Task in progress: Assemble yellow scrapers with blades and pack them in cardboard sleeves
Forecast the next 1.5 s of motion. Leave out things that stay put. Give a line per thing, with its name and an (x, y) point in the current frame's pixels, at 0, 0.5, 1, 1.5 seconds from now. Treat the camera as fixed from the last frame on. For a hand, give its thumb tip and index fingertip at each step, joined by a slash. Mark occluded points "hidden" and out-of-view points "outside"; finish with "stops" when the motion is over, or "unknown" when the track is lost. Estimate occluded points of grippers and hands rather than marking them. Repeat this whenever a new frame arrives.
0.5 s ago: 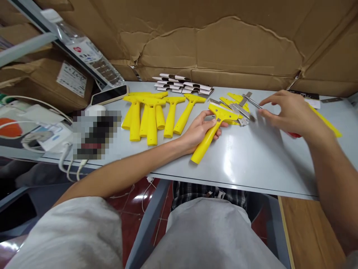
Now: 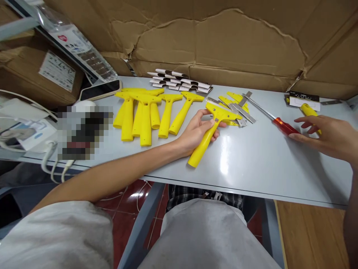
red-handled screwdriver: (275, 120) (284, 108) (297, 92) (286, 98)

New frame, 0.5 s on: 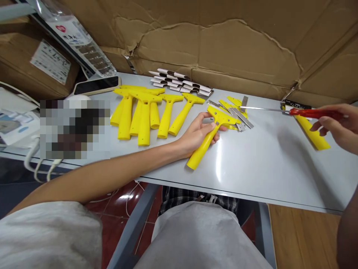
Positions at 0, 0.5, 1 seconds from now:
red-handled screwdriver: (286, 113) (292, 98) (287, 101)

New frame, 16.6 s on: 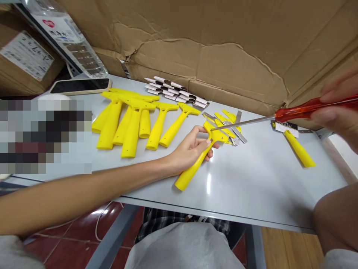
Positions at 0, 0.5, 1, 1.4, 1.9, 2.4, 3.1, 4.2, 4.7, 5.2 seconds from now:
yellow scraper: (202, 155) (202, 155) (200, 146) (194, 133) (196, 132) (200, 145) (217, 159) (231, 149) (230, 150) (236, 145)
red-handled screwdriver: hidden hidden (280, 140) (278, 146) (278, 152) stops
left hand: (214, 140)/(209, 136) (213, 141)/(208, 137) (210, 131)/(208, 123) (201, 120)/(204, 115) (203, 120)/(205, 121) (216, 136)/(212, 129) (223, 147)/(220, 146) (194, 130)/(199, 130) unknown

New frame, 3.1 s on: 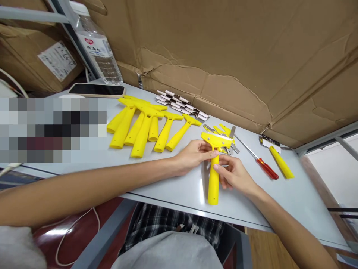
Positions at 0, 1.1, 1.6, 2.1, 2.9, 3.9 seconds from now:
yellow scraper: (215, 164) (226, 158) (226, 158) (231, 154) (240, 148) (247, 145)
black and white cardboard sleeve: hidden hidden hidden (213, 107) (220, 149) (215, 140)
left hand: (221, 154)/(218, 153) (197, 138)/(200, 139) unknown
right hand: (210, 169)/(208, 161) (222, 159)/(222, 155) (221, 159)/(222, 155) (229, 152)/(226, 150) (241, 146)/(236, 144) (249, 140)/(245, 142)

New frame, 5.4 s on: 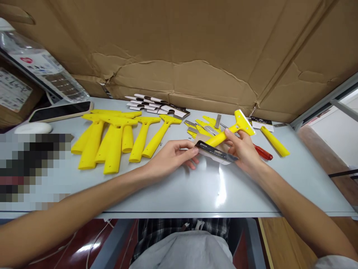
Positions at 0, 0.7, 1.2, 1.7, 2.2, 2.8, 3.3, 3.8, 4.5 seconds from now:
yellow scraper: (227, 134) (225, 138) (222, 140) (215, 142) (195, 159) (181, 161) (194, 165) (199, 157) (204, 181)
black and white cardboard sleeve: (215, 153) (211, 158) (207, 156) (206, 153) (206, 153) (194, 132) (214, 141) (215, 135) (205, 151)
left hand: (201, 151)/(198, 156) (203, 153)/(194, 154) (206, 159)/(205, 152) (208, 164)/(203, 154) (208, 161)/(202, 153) (199, 135)/(193, 134) (204, 158)/(203, 149) (209, 160)/(201, 156) (194, 153)/(187, 156)
right hand: (223, 130)/(227, 130) (221, 138)/(223, 133) (218, 137)/(223, 133) (232, 127)/(231, 131) (217, 141)/(218, 137) (213, 143)/(216, 153) (212, 144)/(203, 140) (219, 135)/(220, 133) (209, 151)/(211, 143)

